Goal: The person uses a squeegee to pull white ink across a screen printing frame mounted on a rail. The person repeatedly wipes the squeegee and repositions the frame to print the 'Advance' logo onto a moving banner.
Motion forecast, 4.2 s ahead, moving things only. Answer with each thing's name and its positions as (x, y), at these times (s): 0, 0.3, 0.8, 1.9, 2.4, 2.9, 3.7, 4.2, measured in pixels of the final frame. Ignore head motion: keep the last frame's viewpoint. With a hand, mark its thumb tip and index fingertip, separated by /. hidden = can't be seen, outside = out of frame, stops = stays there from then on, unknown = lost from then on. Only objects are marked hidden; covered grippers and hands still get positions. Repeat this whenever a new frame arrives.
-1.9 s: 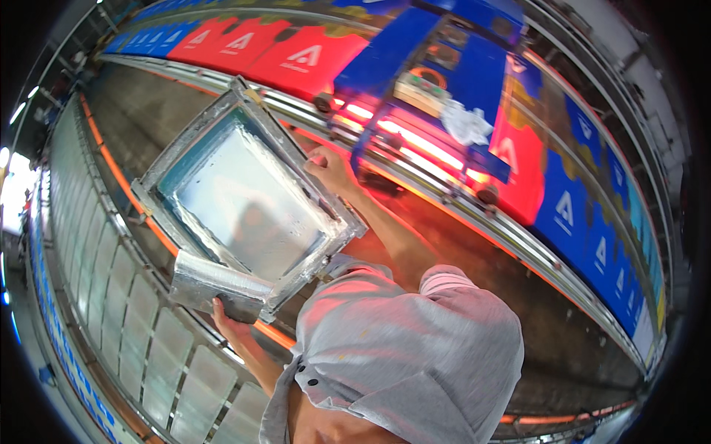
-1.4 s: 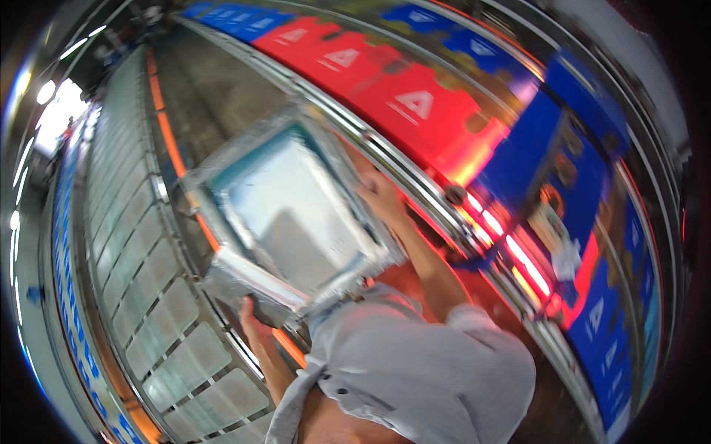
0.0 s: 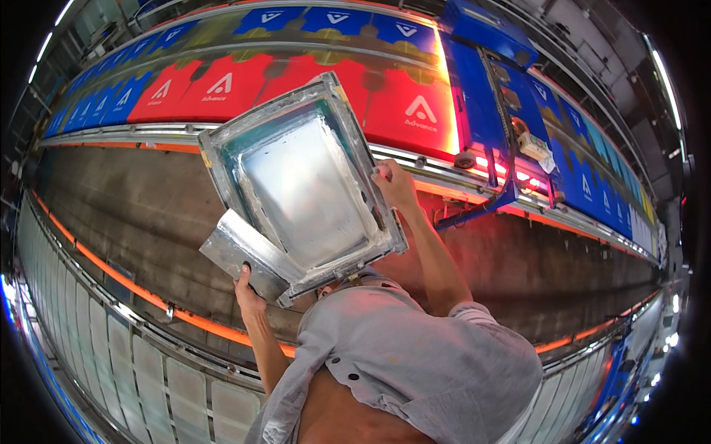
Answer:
metal screen printing frame: (303, 189) (305, 186) (307, 155) (336, 138) (332, 138) (328, 129) stops
metal squeegee: (251, 255) (252, 249) (243, 201) (323, 146) (317, 162) (339, 86) (325, 152) (333, 117)
left hand: (244, 264)/(242, 257) (243, 258)/(245, 249) (233, 211)/(241, 199) (301, 154)/(307, 146) (304, 158)/(309, 155) (322, 86)/(330, 80) (307, 147)/(316, 144) (314, 118)/(323, 114)
right hand: (374, 176)/(380, 164) (373, 177)/(381, 165) (377, 145)/(384, 143) (398, 131)/(397, 131) (392, 131)/(396, 130) (362, 90)/(359, 85) (347, 149)/(345, 148) (351, 117)/(349, 115)

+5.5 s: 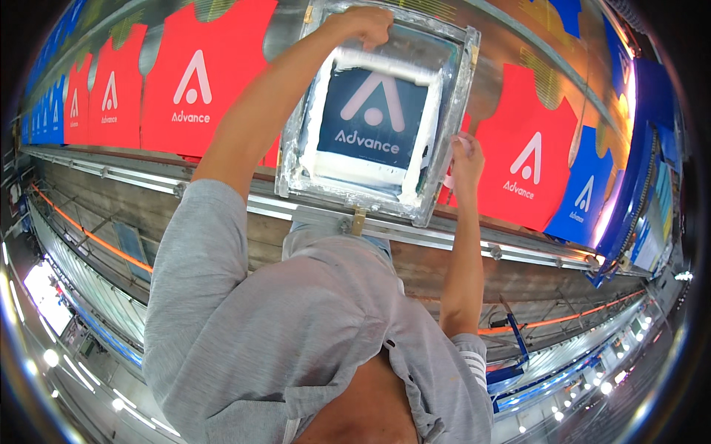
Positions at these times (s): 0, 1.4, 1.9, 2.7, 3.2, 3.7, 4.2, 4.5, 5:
metal screen printing frame: (375, 114) (211, 89) (206, 93) (206, 89) stops
metal squeegee: (391, 47) (207, 145) (215, 135) (225, 89) (227, 77) (227, 88) (211, 141) (229, 129) (241, 33)
left hand: (369, 48)/(381, 38) (194, 145)/(205, 136) (201, 135)/(211, 128) (204, 91)/(213, 88) (204, 78)/(215, 72) (205, 93)/(217, 87) (200, 144)/(206, 133) (209, 134)/(219, 125) (229, 35)/(239, 27)
right hand: (456, 138)/(458, 138) (283, 90)/(296, 89) (255, 86)/(271, 81) (248, 91)/(249, 84) (253, 79)/(255, 71) (249, 90)/(250, 84) (218, 138)/(233, 112) (287, 97)/(312, 92) (287, 97)/(301, 97)

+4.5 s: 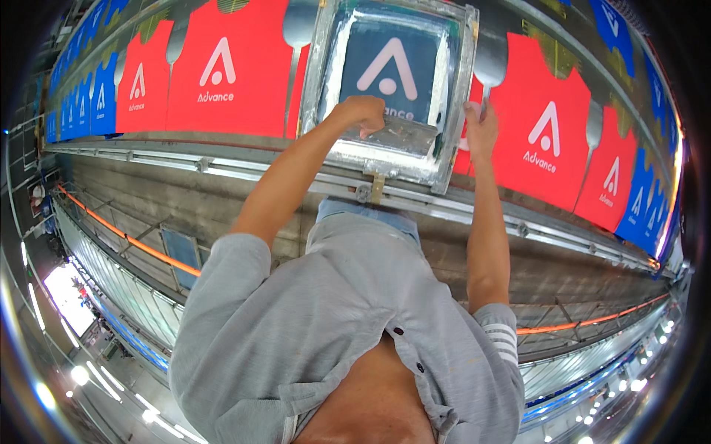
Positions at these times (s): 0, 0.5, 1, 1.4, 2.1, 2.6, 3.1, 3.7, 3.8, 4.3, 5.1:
metal screen printing frame: (388, 84) (385, 81) (379, 86) (261, 72) (230, 78) (227, 76) (227, 76) (227, 76) (227, 76) (227, 76) (246, 79)
metal squeegee: (387, 131) (398, 21) (373, 157) (255, 136) (223, 133) (243, 36) (228, 93) (241, 30) (245, 24) (222, 123) (232, 90)
left hand: (362, 136)/(367, 124) (383, 20)/(391, 12) (356, 162)/(366, 146) (241, 137)/(251, 125) (211, 132)/(219, 124) (221, 41)/(232, 35) (210, 95)/(221, 89) (218, 36)/(230, 30) (222, 31)/(234, 24) (206, 123)/(213, 118) (213, 84)/(228, 77)
right hand: (463, 107)/(479, 103) (467, 108)/(472, 108) (474, 96)/(479, 95) (342, 73)/(352, 70) (307, 69)/(315, 69) (264, 35)/(267, 31) (249, 90)/(249, 86) (261, 32)/(264, 25) (265, 26)/(268, 18) (242, 124)/(241, 116) (300, 78)/(314, 79)

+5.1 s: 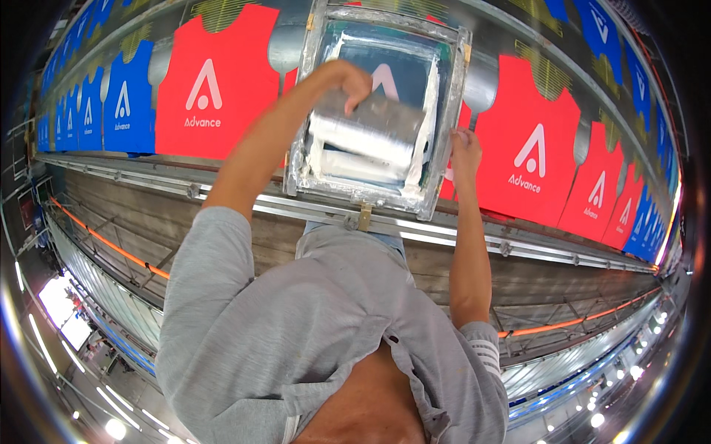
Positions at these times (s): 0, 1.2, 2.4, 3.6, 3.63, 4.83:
metal screen printing frame: (378, 111) (239, 99) (170, 93) (170, 93) (170, 93) (216, 96)
metal squeegee: (368, 124) (240, 161) (231, 47) (230, 50) (231, 56) (226, 102)
left hand: (345, 112)/(355, 104) (225, 160)/(236, 148) (209, 53)/(219, 46) (205, 56)/(215, 49) (206, 61)/(216, 53) (205, 98)/(221, 86)
right hand: (454, 132)/(459, 132) (324, 94)/(332, 92) (254, 46)/(257, 42) (253, 51)/(255, 44) (252, 56)/(253, 48) (285, 101)/(302, 99)

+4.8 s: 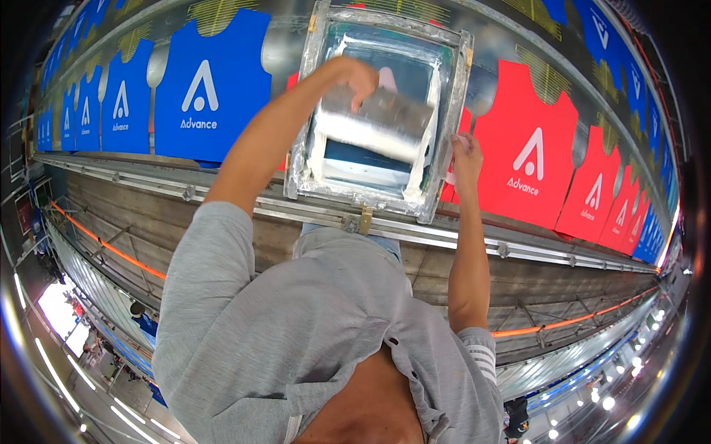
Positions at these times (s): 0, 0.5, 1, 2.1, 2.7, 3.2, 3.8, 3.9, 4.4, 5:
metal screen printing frame: (378, 113) (382, 114) (314, 103) (197, 101) (197, 101) (197, 101) (197, 101) (197, 101) (197, 101) (225, 103)
metal squeegee: (373, 120) (380, 126) (312, 172) (207, 133) (217, 60) (204, 144) (217, 63) (215, 93) (205, 152) (221, 85)
left hand: (347, 110)/(360, 98) (363, 126)/(371, 118) (296, 174)/(306, 163) (193, 138)/(202, 129) (197, 64)/(210, 55) (186, 145)/(194, 140) (197, 69)/(209, 61) (194, 99)/(206, 91) (196, 159)/(202, 148) (201, 83)/(215, 71)
right hand: (454, 137)/(460, 135) (460, 133)/(465, 131) (417, 107)/(422, 104) (221, 105)/(228, 98) (240, 56)/(239, 51) (224, 146)/(225, 143) (238, 63)/(237, 56) (237, 94)/(235, 87) (209, 152)/(215, 127) (281, 103)/(294, 102)

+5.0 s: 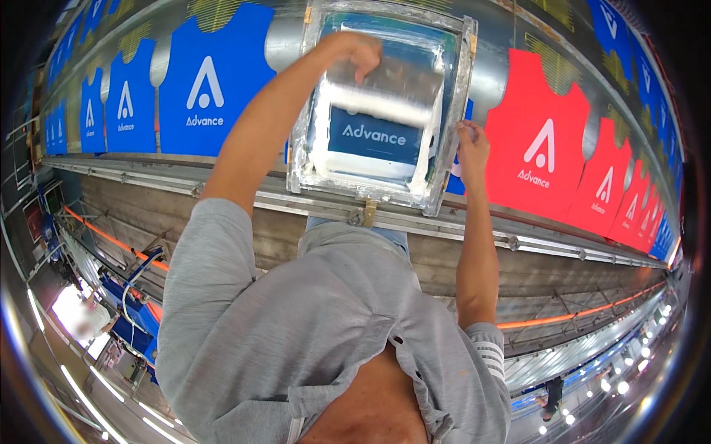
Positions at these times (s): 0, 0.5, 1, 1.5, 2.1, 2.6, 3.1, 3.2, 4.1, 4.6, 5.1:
metal screen printing frame: (381, 109) (380, 111) (292, 101) (217, 98) (208, 99) (208, 99) (208, 99) (208, 99) (208, 99) (239, 94) (237, 102)
metal squeegee: (382, 87) (376, 139) (285, 159) (219, 152) (219, 108) (227, 56) (219, 136) (219, 91) (217, 147) (235, 134) (232, 36)
left hand: (356, 79)/(366, 67) (361, 144)/(370, 130) (269, 161)/(278, 149) (202, 154)/(213, 144) (204, 112)/(214, 104) (205, 61)/(218, 52) (197, 138)/(208, 129) (199, 94)/(209, 87) (201, 152)/(209, 142) (216, 141)/(225, 133) (225, 42)/(232, 35)
right hand: (460, 125)/(463, 125) (462, 117)/(466, 118) (380, 94)/(384, 91) (295, 92)/(299, 90) (232, 109)/(239, 100) (249, 52)/(249, 47) (241, 141)/(241, 132) (243, 90)/(245, 83) (230, 161)/(230, 143) (296, 91)/(314, 88) (292, 97)/(304, 98)

